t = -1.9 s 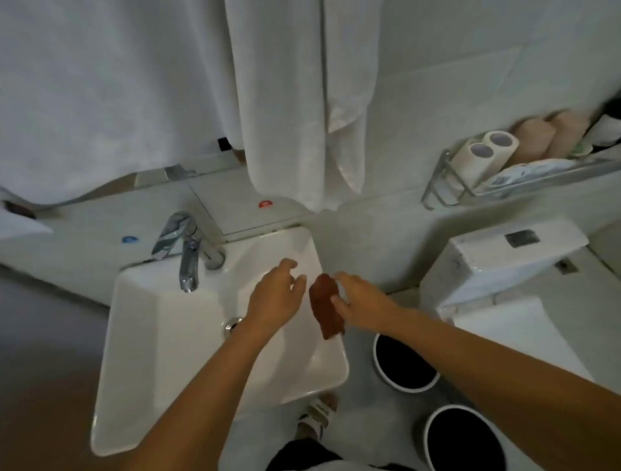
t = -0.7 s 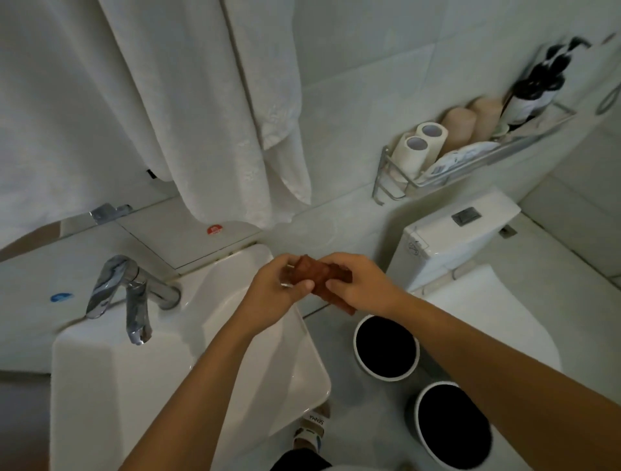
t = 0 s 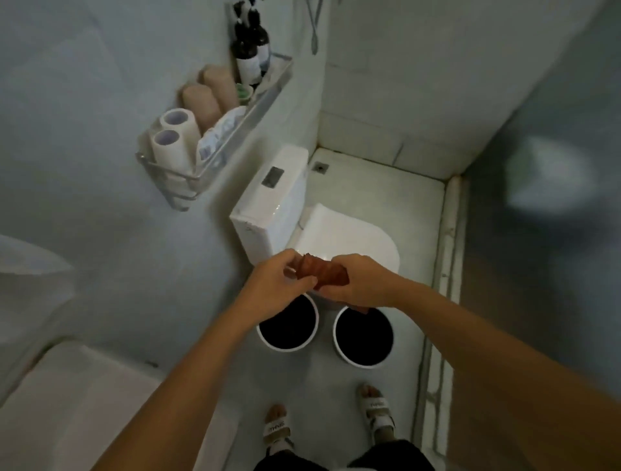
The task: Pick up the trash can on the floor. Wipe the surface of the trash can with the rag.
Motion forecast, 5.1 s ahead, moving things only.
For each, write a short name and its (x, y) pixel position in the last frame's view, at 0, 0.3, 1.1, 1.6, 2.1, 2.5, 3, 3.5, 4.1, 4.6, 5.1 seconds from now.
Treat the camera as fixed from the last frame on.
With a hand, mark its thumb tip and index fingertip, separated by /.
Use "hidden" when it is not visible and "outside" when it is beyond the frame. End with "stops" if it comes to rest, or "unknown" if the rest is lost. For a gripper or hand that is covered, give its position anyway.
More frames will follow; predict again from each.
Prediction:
reddish-brown rag: (324, 273) (386, 273) (392, 278) (370, 304) (372, 311) (380, 310) (382, 308) (390, 304) (436, 300) (430, 288) (409, 264)
black trash can with white rim: (364, 335) (364, 335) (364, 335) (364, 335) (364, 335) (364, 335) (364, 338) (364, 338) (380, 357) (366, 297) (352, 263)
left hand: (314, 281)/(305, 271) (378, 278)/(371, 268) (391, 279)/(386, 274) (371, 307)/(363, 305) (364, 314)/(361, 313) (368, 348)/(360, 343) (374, 370)/(368, 358) (367, 382)/(363, 373) (384, 359)/(375, 358) (376, 297)/(374, 295) (367, 256)/(367, 256)
right hand: (319, 292)/(333, 286) (380, 287)/(380, 275) (392, 284)/(391, 273) (373, 307)/(370, 300) (372, 316)/(370, 309) (381, 314)/(385, 312) (383, 311)/(391, 316) (391, 307)/(399, 312) (433, 305)/(435, 301) (426, 292)/(426, 289) (407, 268)/(408, 261)

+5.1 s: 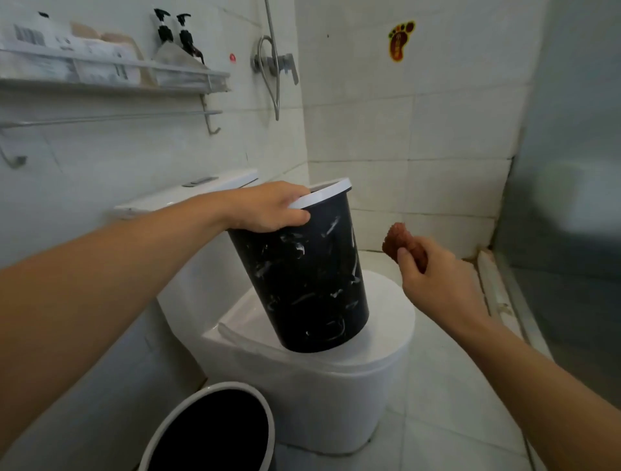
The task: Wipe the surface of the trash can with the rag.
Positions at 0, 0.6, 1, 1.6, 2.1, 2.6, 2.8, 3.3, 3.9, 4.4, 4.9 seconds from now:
reddish-brown rag: (403, 244) (394, 244) (350, 190) (313, 215) (332, 200) (309, 216) (345, 186) (333, 200) (324, 182) (307, 212) (309, 223)
black trash can with white rim: (304, 269) (306, 253) (308, 255) (295, 255) (309, 256) (311, 260) (317, 260) (311, 260) (313, 260) (307, 259) (296, 258)
left hand: (308, 215)/(309, 220) (318, 177)/(311, 189) (325, 169)/(316, 192) (304, 164)/(293, 190) (318, 168)/(310, 181) (324, 160)/(317, 186) (322, 161)/(319, 187) (317, 158)/(313, 185) (310, 160)/(310, 186) (309, 160)/(308, 185) (305, 162)/(294, 180)
right hand: (400, 249)/(401, 243) (407, 227)/(388, 236) (347, 196)/(350, 182) (311, 230)/(314, 208) (330, 211)/(338, 185) (314, 229)/(314, 206) (344, 191)/(344, 173) (334, 210)/(333, 192) (331, 190)/(328, 170) (315, 219)/(309, 198) (311, 236)/(307, 216)

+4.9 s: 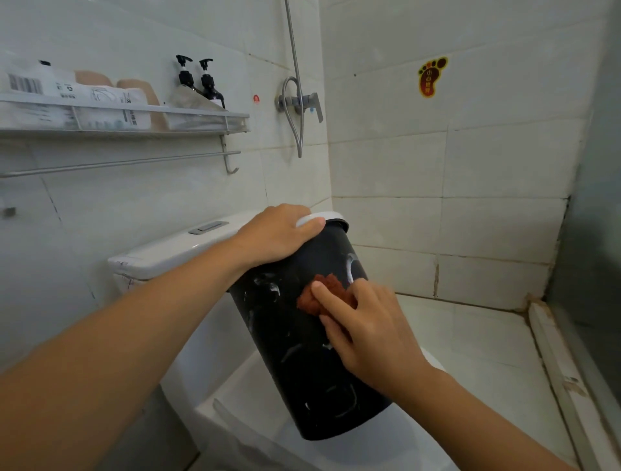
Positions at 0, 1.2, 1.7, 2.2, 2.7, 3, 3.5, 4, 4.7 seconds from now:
reddish-brown rag: (323, 295) (330, 335) (334, 312) (321, 290) (322, 290) (325, 359) (346, 362) (374, 316) (361, 310)
black trash can with white rim: (309, 328) (298, 319) (302, 318) (315, 326) (310, 325) (301, 316) (297, 313) (304, 321) (308, 324)
left hand: (322, 215)/(307, 236) (311, 213)/(296, 236) (319, 211)/(303, 232) (332, 212)/(317, 230) (327, 214)/(309, 236) (314, 212)/(296, 234) (305, 214)/(286, 237) (312, 214)/(291, 238) (320, 215)/(294, 239)
right hand: (325, 314)/(322, 284) (335, 351)/(329, 326) (340, 331)/(330, 303) (327, 300)/(320, 275) (327, 302)/(319, 274) (330, 372)/(318, 345) (351, 379)/(340, 350) (376, 324)/(371, 304) (363, 317)/(359, 295)

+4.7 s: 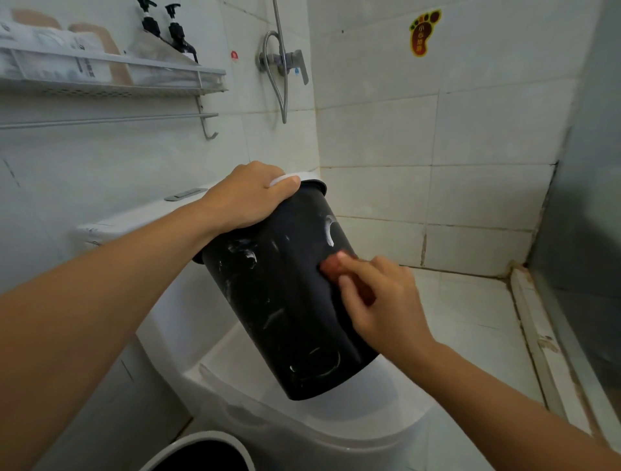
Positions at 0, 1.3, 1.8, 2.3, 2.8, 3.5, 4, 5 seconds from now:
reddish-brown rag: (341, 271) (320, 212) (275, 225) (302, 232) (306, 223) (263, 265) (304, 234) (277, 273)
black trash can with white rim: (287, 286) (289, 298) (284, 298) (278, 296) (288, 300) (281, 300) (285, 302) (280, 304)
left hand: (298, 173)/(272, 200) (267, 179)/(255, 205) (270, 178)/(257, 200) (261, 180)/(249, 201) (301, 176)/(277, 199) (299, 173)/(279, 200) (301, 173)/(276, 198) (295, 180)/(283, 196)
right hand: (342, 277)/(339, 256) (319, 219)/(312, 197) (277, 237)/(273, 209) (304, 245)/(301, 216) (308, 233)/(305, 208) (266, 281)/(261, 255) (311, 247)/(306, 223) (283, 292)/(277, 261)

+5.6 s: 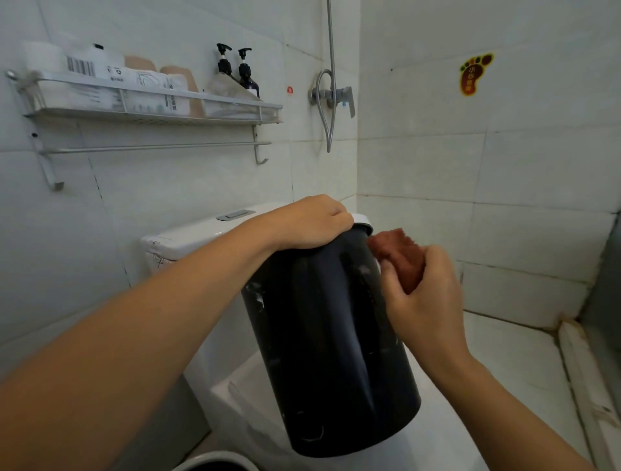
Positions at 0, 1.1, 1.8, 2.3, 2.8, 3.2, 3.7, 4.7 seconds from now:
reddish-brown rag: (400, 256) (360, 265) (305, 316) (308, 305) (348, 249) (348, 277) (363, 250) (326, 301)
black trash can with white rim: (328, 338) (324, 338) (316, 333) (318, 335) (323, 336) (323, 337) (322, 338) (314, 332)
left hand: (347, 215)/(331, 232) (338, 214)/(326, 230) (336, 213)/(322, 228) (338, 212)/(326, 228) (346, 209)/(323, 235) (346, 211)/(319, 232) (341, 211)/(317, 236) (335, 205)/(315, 232)
right hand: (383, 263)/(404, 265) (366, 286)/(358, 265) (314, 340)/(310, 328) (320, 325)/(314, 306) (360, 269)/(352, 243) (357, 299)/(348, 279) (370, 267)/(363, 244) (340, 324)/(327, 305)

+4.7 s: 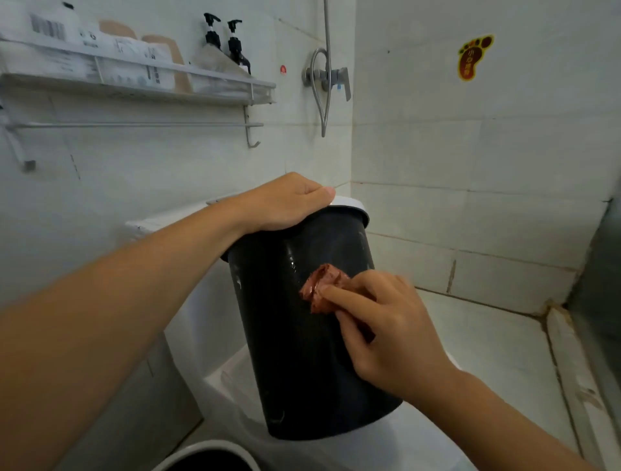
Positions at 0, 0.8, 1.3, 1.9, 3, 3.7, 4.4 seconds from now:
reddish-brown rag: (324, 288) (353, 275) (349, 314) (362, 299) (318, 316) (324, 275) (337, 267)
black trash can with white rim: (310, 320) (306, 312) (301, 306) (314, 322) (303, 327) (305, 334) (299, 332)
left hand: (334, 187)/(312, 216) (333, 188)/(310, 210) (325, 187)/(301, 211) (337, 194)/(305, 215) (332, 199)/(304, 218) (337, 198)/(304, 213) (338, 207)/(316, 227)
right hand: (340, 312)/(326, 293) (368, 299)/(358, 271) (365, 340)/(352, 311) (355, 323)/(355, 293) (325, 341)/(316, 316) (334, 295)/(322, 280) (344, 291)/(335, 266)

